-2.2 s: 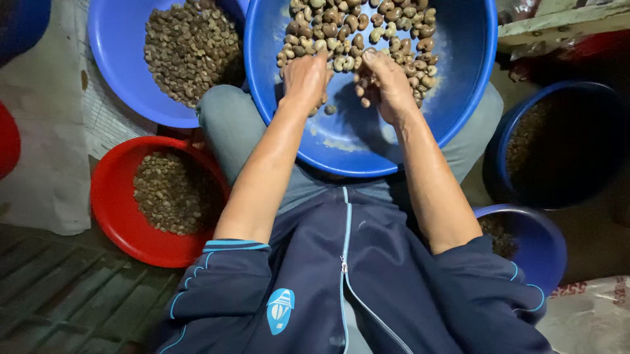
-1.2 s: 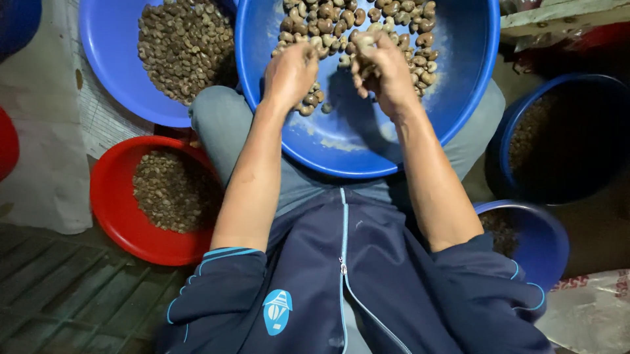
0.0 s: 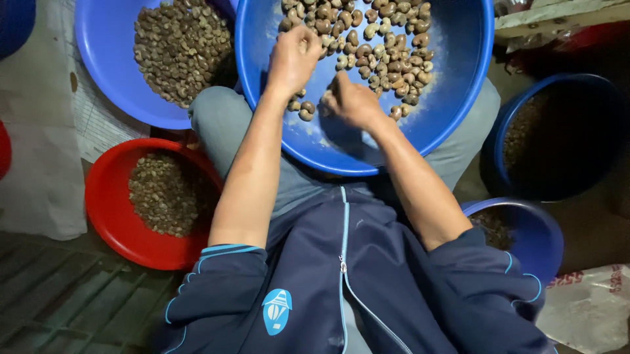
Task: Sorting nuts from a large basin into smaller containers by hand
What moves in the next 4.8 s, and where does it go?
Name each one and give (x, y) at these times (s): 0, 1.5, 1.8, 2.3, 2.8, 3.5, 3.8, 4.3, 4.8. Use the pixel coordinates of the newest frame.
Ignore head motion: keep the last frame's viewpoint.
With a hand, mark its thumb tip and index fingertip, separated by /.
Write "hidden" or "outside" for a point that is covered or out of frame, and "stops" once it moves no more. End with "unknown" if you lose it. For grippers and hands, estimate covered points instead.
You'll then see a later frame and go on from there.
handful of cashew nuts: hidden hidden (367, 80) (255, 23) hidden hidden hidden hidden hidden
left hand: (315, 42)/(315, 46) (175, 23)/(135, 3) (280, 9)/outside (312, 60)/(315, 48) (320, 44)/(324, 41) (336, 71)/(330, 46) (327, 67)/(311, 43) (349, 62)/(333, 69) (348, 75)/(343, 57)
right hand: (328, 98)/(340, 88) (347, 76)/(355, 55) (358, 55)/(360, 51) outside (368, 51)/(378, 32) (384, 71)/(392, 61) (363, 89)/(366, 73) (363, 84)/(377, 79) (368, 102)/(374, 92)

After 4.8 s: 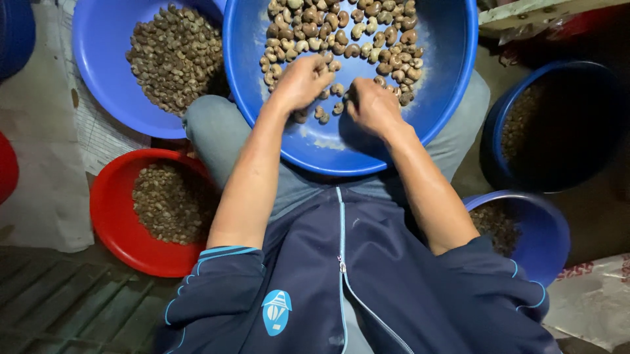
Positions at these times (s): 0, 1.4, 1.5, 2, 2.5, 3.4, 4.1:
handful of cashew nuts: hidden (362, 88) (364, 83) hidden hidden hidden (387, 82)
left hand: (331, 78)/(326, 60) (326, 103)/(312, 102) (323, 109)/(304, 105) (322, 75)/(314, 76) (319, 36)/(324, 54) (329, 59)/(330, 65) (339, 90)/(335, 84)
right hand: (355, 102)/(359, 92) (360, 72)/(355, 83) (369, 66)/(359, 75) (332, 115)/(336, 96) (329, 111)/(337, 102) (350, 114)/(363, 105) (394, 50)/(381, 63)

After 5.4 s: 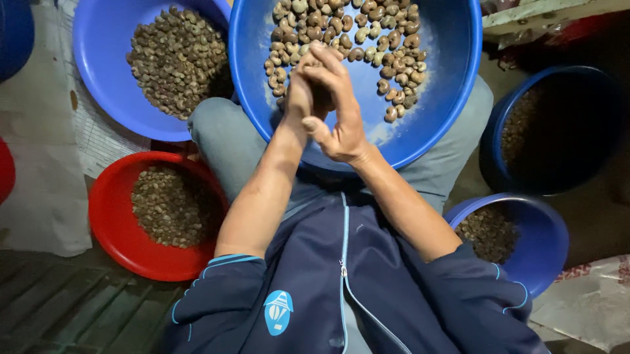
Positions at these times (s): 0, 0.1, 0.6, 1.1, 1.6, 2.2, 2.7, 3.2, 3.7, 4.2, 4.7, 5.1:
large blue plastic basin: (355, 76) (355, 76) (368, 83) (369, 84) (375, 84) (363, 81) stops
handful of cashew nuts: (317, 90) (308, 70) (172, 63) hidden hidden hidden hidden hidden hidden hidden hidden hidden
left hand: (310, 50)/(338, 59) (298, 39)/(319, 59) (134, 48)/(138, 43) (233, 19)/(234, 0) (327, 79)/(340, 55) (303, 107)/(300, 103) (317, 105)/(319, 109) (327, 66)/(321, 68) (316, 100)/(313, 98) (316, 51)/(329, 69) (306, 122)/(301, 117) (339, 102)/(336, 99)
right hand: (302, 118)/(304, 70) (324, 108)/(320, 72) (307, 178)/(303, 148) (313, 179)/(302, 154) (312, 177)/(311, 157) (400, 111)/(400, 95) (385, 109)/(384, 105) (364, 107)/(380, 95) (382, 71)/(386, 85) (354, 117)/(364, 101) (360, 96)/(364, 97) (355, 96)/(362, 84)

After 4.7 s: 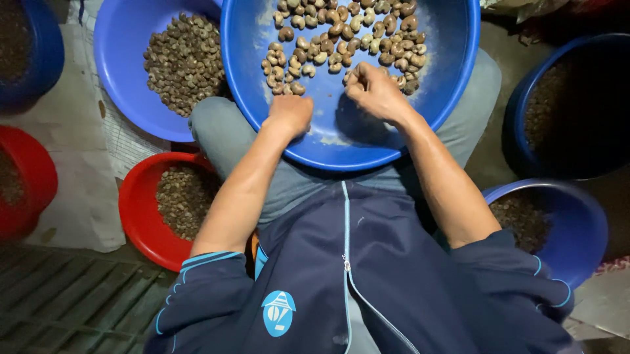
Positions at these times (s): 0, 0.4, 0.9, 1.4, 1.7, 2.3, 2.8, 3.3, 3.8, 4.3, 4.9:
handful of cashew nuts: hidden hidden hidden hidden (264, 68) (250, 59) (249, 65) (181, 67) hidden hidden hidden
handful of cashew nuts: hidden hidden hidden (351, 84) (328, 93) (309, 93) (293, 92) (246, 69) hidden hidden hidden
left hand: (302, 118)/(297, 113) (325, 95)/(323, 92) (310, 76)/(306, 84) (299, 87)/(296, 82) (265, 40)/(274, 37) (245, 33)/(257, 38) (242, 36)/(251, 37) (156, 40)/(165, 35) (130, 100)/(122, 91) (239, 36)/(239, 26) (342, 95)/(338, 88)
right hand: (350, 87)/(355, 87) (348, 87)/(354, 74) (354, 79)/(349, 65) (337, 62)/(342, 74) (317, 68)/(324, 83) (285, 119)/(290, 112) (279, 69)/(285, 81) (247, 38)/(235, 54) (204, 65)/(197, 52) (401, 73)/(403, 63) (406, 51)/(406, 39)

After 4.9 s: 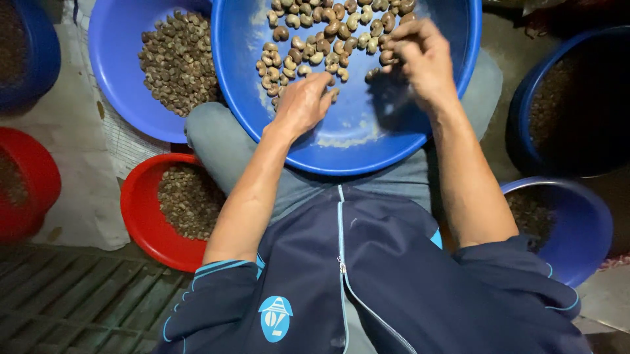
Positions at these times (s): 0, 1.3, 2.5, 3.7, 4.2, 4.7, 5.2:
handful of cashew nuts: hidden hidden (301, 67) (324, 82) (254, 74) (164, 63) hidden
handful of cashew nuts: (402, 57) hidden hidden (358, 58) hidden hidden hidden
left hand: (334, 94)/(329, 87) (332, 63)/(334, 70) (300, 46)/(307, 50) (324, 59)/(325, 64) (296, 65)/(315, 66) (128, 41)/(153, 39) (146, 55)/(121, 41)
right hand: (397, 46)/(396, 33) (356, 45)/(359, 48) (333, 66)/(336, 53) (371, 30)/(358, 38) (300, 87)/(287, 69) (368, 63)/(362, 53) (392, 66)/(390, 43)

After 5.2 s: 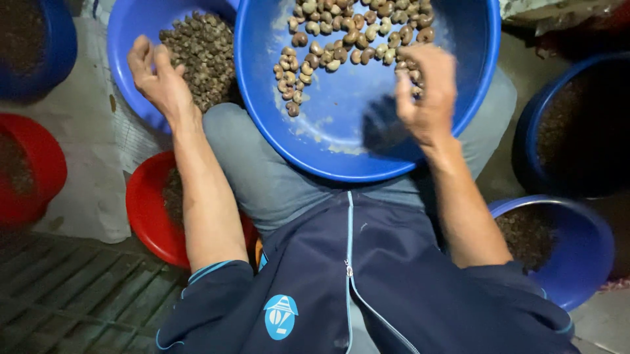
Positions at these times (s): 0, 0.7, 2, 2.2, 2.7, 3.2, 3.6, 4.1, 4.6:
large blue plastic basin: (367, 79) (351, 75) stops
left hand: (164, 51)/(141, 37) (233, 60)/(218, 33) (258, 35)/(270, 38) (271, 55)/(266, 43) (286, 73)/(284, 54) (267, 37)/(277, 42) (291, 62)/(276, 54) (290, 50)/(290, 43) (297, 53)/(290, 32)
right hand: (403, 72)/(402, 51) (472, 35)/(485, 23) (327, 82)/(321, 77) (320, 79)/(317, 70) (323, 86)/(321, 79) (318, 87)/(314, 81) (313, 87)/(313, 77) (312, 78)/(313, 62) (329, 59)/(325, 61)

